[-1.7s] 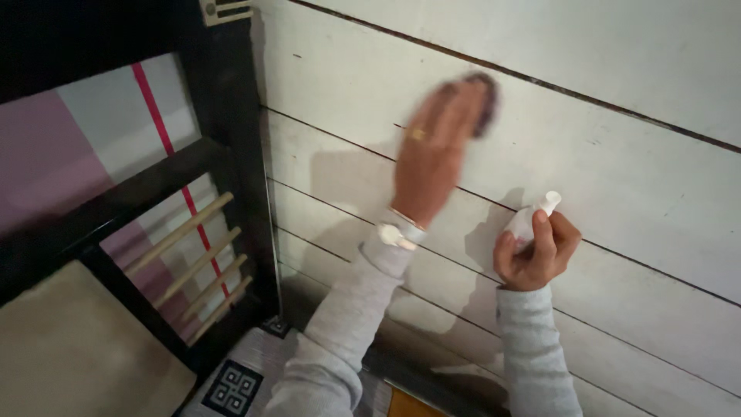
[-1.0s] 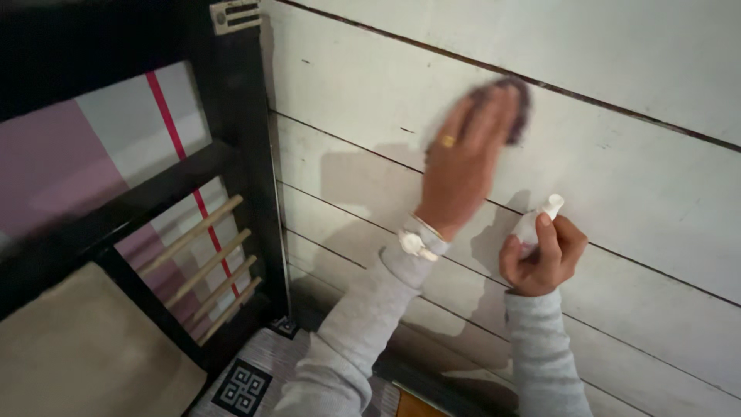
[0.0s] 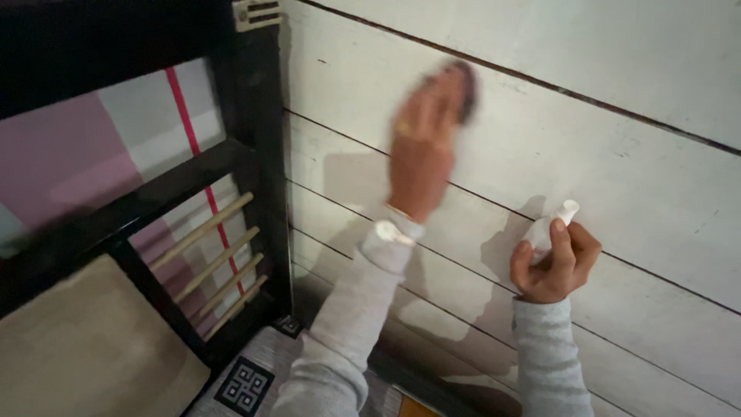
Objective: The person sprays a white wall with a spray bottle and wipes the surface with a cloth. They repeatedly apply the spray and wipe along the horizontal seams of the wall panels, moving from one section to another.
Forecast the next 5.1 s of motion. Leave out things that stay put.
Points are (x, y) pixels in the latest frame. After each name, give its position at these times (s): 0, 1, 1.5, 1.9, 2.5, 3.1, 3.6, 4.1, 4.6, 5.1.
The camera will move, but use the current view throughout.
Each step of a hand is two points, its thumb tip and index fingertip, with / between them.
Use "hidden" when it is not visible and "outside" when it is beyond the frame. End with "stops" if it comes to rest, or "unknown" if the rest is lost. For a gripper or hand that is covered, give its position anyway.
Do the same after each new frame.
dark purple cloth: (456, 91) (444, 104) (448, 118) (431, 120) (445, 126) (467, 175) (463, 187) (449, 192) (455, 194) (441, 185)
left hand: (447, 126)/(457, 81) (440, 131)/(451, 89) (440, 133)/(452, 99) (424, 140)/(427, 100) (441, 155)/(449, 117) (448, 184)/(463, 158) (453, 201)/(467, 175) (437, 204)/(447, 176) (444, 204)/(455, 179) (428, 191)/(439, 171)

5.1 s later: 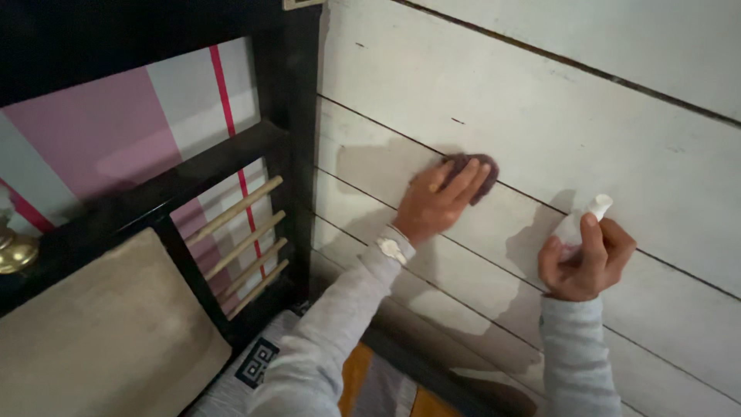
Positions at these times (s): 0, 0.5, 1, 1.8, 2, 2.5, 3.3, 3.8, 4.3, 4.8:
dark purple cloth: (471, 176) (470, 160) (488, 148) (410, 85) (475, 128) (469, 106) (492, 136) (432, 74) (447, 72) (505, 97)
left hand: (457, 181)/(471, 162) (454, 163)/(466, 142) (468, 154)/(482, 126) (418, 119)/(417, 72) (454, 141)/(473, 104) (455, 128)/(467, 89) (472, 143)/(489, 104) (439, 106)/(439, 59) (441, 104)/(455, 55) (487, 113)/(505, 67)

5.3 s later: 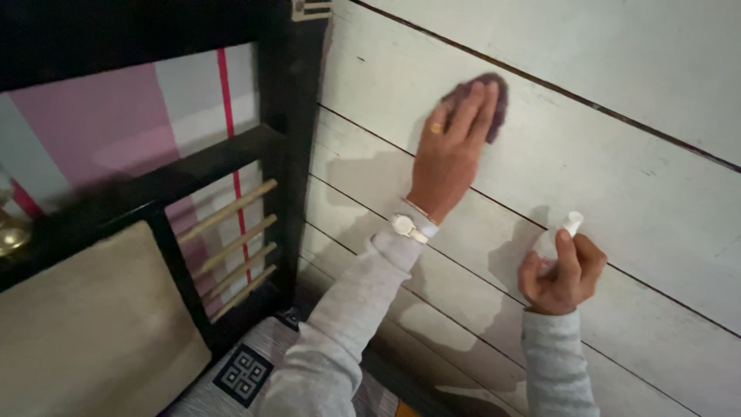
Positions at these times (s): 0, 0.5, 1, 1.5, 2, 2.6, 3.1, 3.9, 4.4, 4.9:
dark purple cloth: (483, 105) (481, 101) (449, 81) (416, 73) (410, 66) (396, 61) (380, 77) (410, 118) (404, 120) (376, 109)
small white spray bottle: (552, 244) (554, 243) (539, 236) (490, 216) (484, 212) stops
left hand: (459, 118)/(473, 78) (463, 116)/(478, 77) (431, 101)/(439, 57) (406, 94)/(410, 48) (412, 96)/(410, 45) (403, 92)/(394, 44) (393, 113)/(381, 62) (413, 142)/(412, 99) (410, 142)/(407, 102) (389, 136)/(383, 94)
right hand: (537, 247)/(563, 232) (539, 248)/(565, 231) (525, 246)/(543, 222) (478, 226)/(495, 204) (473, 221)/(489, 202) stops

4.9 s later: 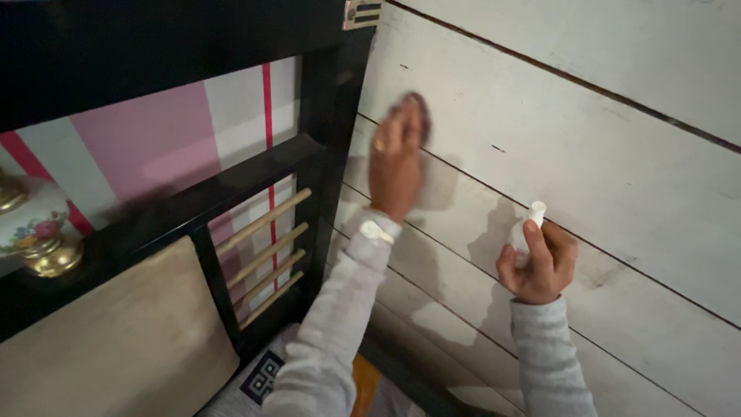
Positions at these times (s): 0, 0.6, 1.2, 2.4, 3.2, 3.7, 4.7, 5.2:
dark purple cloth: (412, 120) (423, 117) (457, 138) (396, 147) (449, 168) (430, 155) (377, 106) (381, 109)
left hand: (424, 146)/(421, 105) (430, 148)/(428, 104) (444, 151)/(450, 114) (405, 166)/(405, 131) (444, 184)/(455, 155) (432, 173)/(427, 135) (405, 146)/(370, 99) (409, 150)/(383, 109)

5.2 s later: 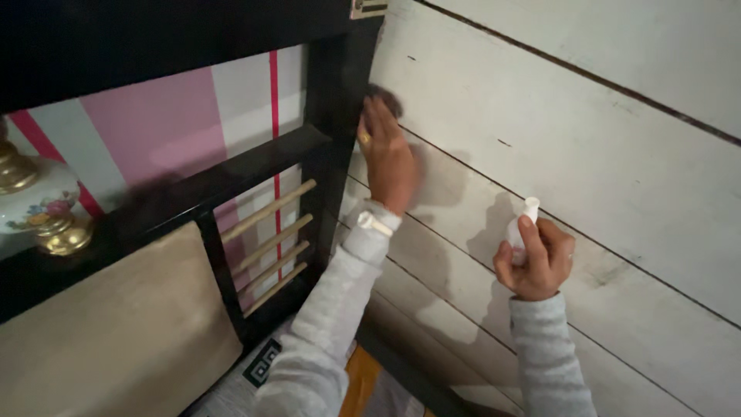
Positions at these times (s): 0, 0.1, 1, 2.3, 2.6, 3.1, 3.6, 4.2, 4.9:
dark purple cloth: (383, 105) (418, 130) (383, 107) (398, 89) (391, 79) (402, 88) (425, 110) (429, 101) (398, 54)
left hand: (411, 147)/(385, 105) (433, 168)/(409, 123) (402, 133)/(383, 100) (415, 126)/(396, 83) (417, 125)/(386, 72) (428, 120)/(397, 76) (445, 142)/(423, 95) (446, 135)/(424, 87) (413, 96)/(389, 43)

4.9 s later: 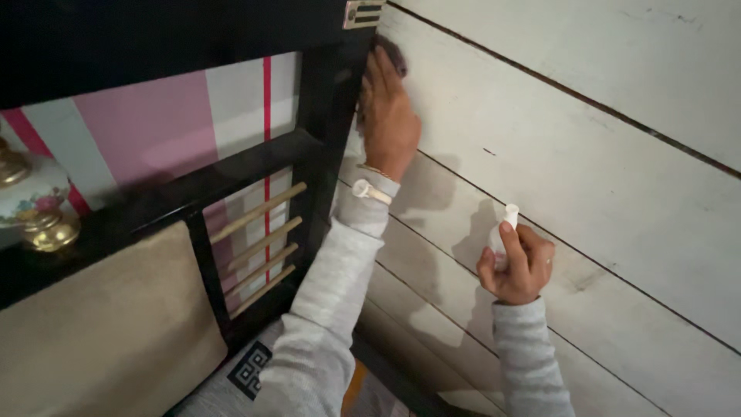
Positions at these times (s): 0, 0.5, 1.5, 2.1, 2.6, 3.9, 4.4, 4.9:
dark purple cloth: (388, 64) (385, 59) (402, 56) (396, 35) (395, 32) (397, 34) (417, 114) (391, 146)
small white spray bottle: (502, 239) (501, 238) (499, 239) (496, 241) (496, 238) (498, 241) (497, 245) (490, 347)
left hand: (402, 104)/(379, 54) (399, 93)/(374, 44) (418, 95)/(397, 44) (412, 78)/(388, 20) (412, 73)/(387, 22) (405, 79)/(381, 27) (429, 143)/(415, 89) (409, 167)/(387, 125)
right hand: (490, 244)/(504, 223) (488, 244)/(503, 223) (489, 245)/(502, 225) (487, 247)/(500, 225) (488, 244)/(501, 222) (491, 246)/(501, 225) (488, 250)/(500, 229) (487, 351)/(505, 325)

